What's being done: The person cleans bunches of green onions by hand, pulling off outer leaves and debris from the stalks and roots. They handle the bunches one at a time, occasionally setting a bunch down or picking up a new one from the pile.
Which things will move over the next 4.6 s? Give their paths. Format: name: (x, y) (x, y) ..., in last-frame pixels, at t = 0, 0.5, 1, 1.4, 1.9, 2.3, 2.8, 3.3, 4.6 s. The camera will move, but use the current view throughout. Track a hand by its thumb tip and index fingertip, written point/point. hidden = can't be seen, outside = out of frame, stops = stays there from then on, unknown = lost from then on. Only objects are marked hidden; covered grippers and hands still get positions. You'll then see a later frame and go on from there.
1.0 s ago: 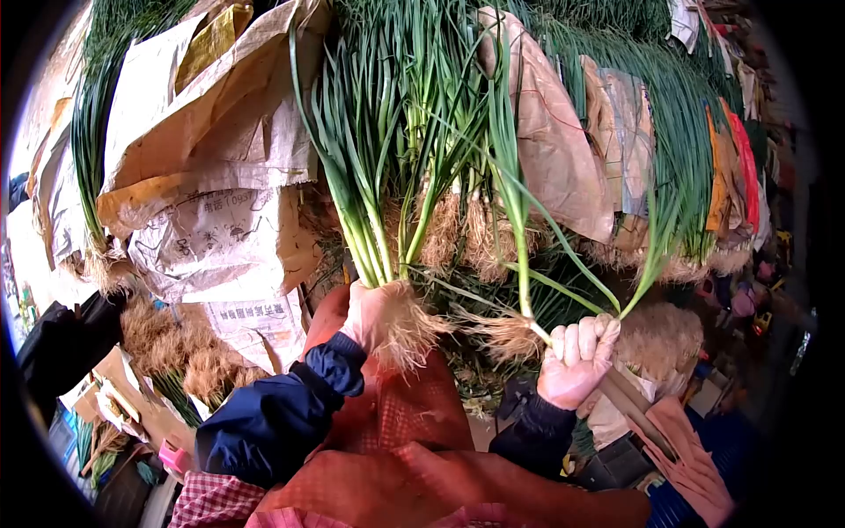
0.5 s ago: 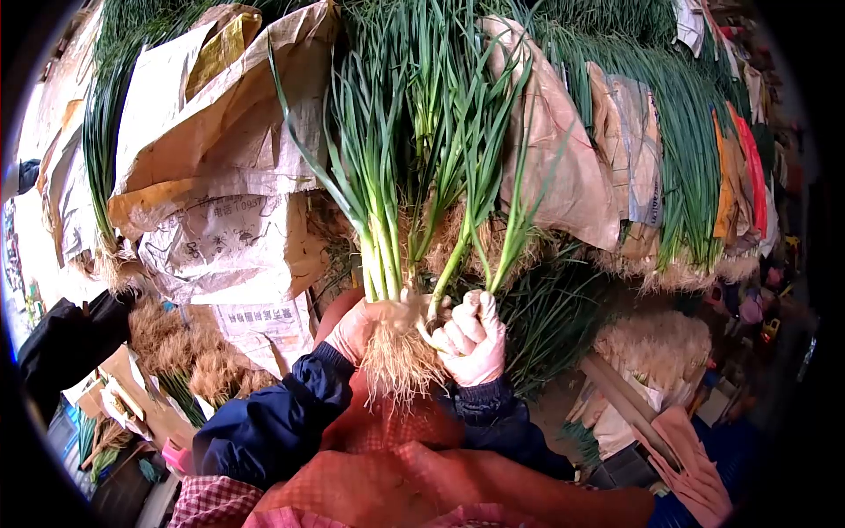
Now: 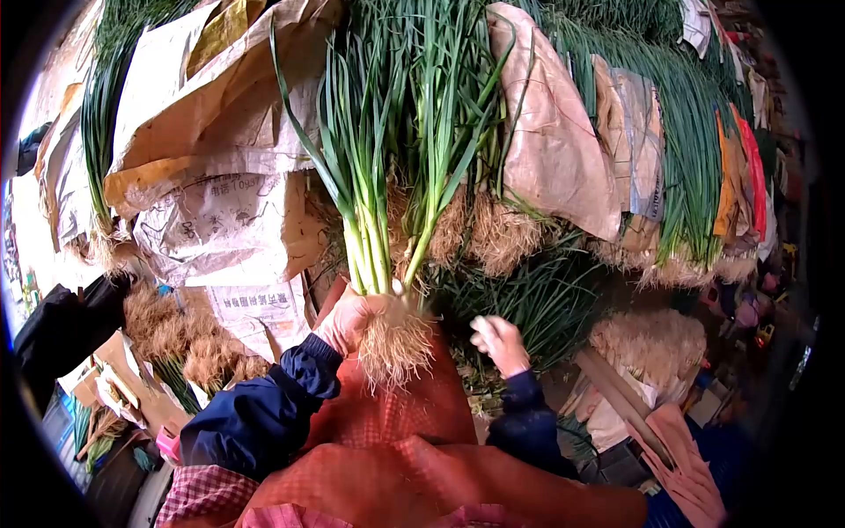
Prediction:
bunch of green onions: (368, 231) (378, 250) (373, 238) (363, 220) (314, 215) (358, 219) (351, 220) (160, 206) (362, 228)
single green onion: (430, 218) (427, 218) (435, 214) (437, 200) (346, 197) hidden hidden hidden hidden
single green onion: hidden hidden hidden hidden (427, 192) (429, 208) (406, 196) hidden hidden
small clump of green onions: hidden hidden hidden hidden hidden hidden hidden (449, 132) (434, 200)
left hand: (396, 307)/(399, 289) (400, 328)/(409, 305) (405, 313)/(409, 301) (402, 305)/(404, 297) (330, 294)/(337, 275) (377, 302)/(381, 284) (349, 309)/(365, 296) (211, 336)/(216, 317) (392, 306)/(394, 285)
right hand: (477, 322)/(476, 326) (420, 258)/(414, 271) (425, 235)/(441, 249) (446, 320)/(439, 320) (426, 255)/(437, 250) (399, 255)/(410, 267) (442, 313)/(439, 301) (497, 335)/(496, 333) (415, 271)/(402, 263)

